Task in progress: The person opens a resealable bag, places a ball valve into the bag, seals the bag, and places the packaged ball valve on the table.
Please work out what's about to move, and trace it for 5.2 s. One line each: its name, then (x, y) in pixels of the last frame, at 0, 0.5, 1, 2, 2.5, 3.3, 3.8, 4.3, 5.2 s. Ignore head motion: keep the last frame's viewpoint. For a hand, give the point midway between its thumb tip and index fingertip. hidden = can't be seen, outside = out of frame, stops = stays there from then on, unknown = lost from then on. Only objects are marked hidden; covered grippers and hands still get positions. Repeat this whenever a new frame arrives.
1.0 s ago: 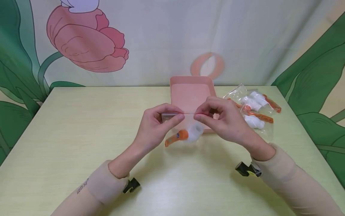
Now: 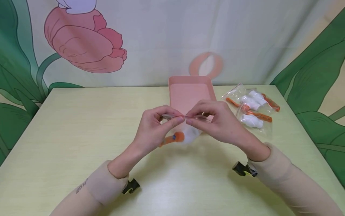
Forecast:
clear resealable bag with orange-handled white ball valve: (183, 133) (186, 134) (187, 137) (187, 133) (188, 134) (190, 137) (191, 136) (191, 135) (186, 129)
left hand: (179, 118) (181, 119) (182, 122) (179, 119) (174, 122) (174, 126) (172, 123) (170, 122) (172, 116)
right hand: (182, 120) (183, 121) (184, 124) (186, 120) (189, 121) (194, 123) (198, 122) (202, 120) (200, 110)

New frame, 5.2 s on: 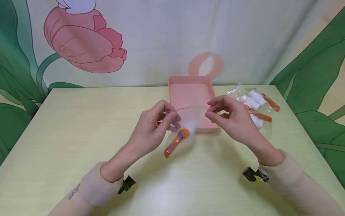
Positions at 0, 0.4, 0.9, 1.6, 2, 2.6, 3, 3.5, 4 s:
clear resealable bag with orange-handled white ball valve: (185, 128) (180, 128) (181, 129) (185, 129) (189, 131) (206, 134) (222, 134) (239, 133) (240, 133)
left hand: (172, 116) (171, 113) (171, 112) (174, 114) (176, 116) (176, 120) (174, 124) (173, 127) (169, 131)
right hand: (200, 110) (189, 121) (178, 125) (178, 126) (183, 129) (198, 133) (213, 132) (228, 131) (230, 129)

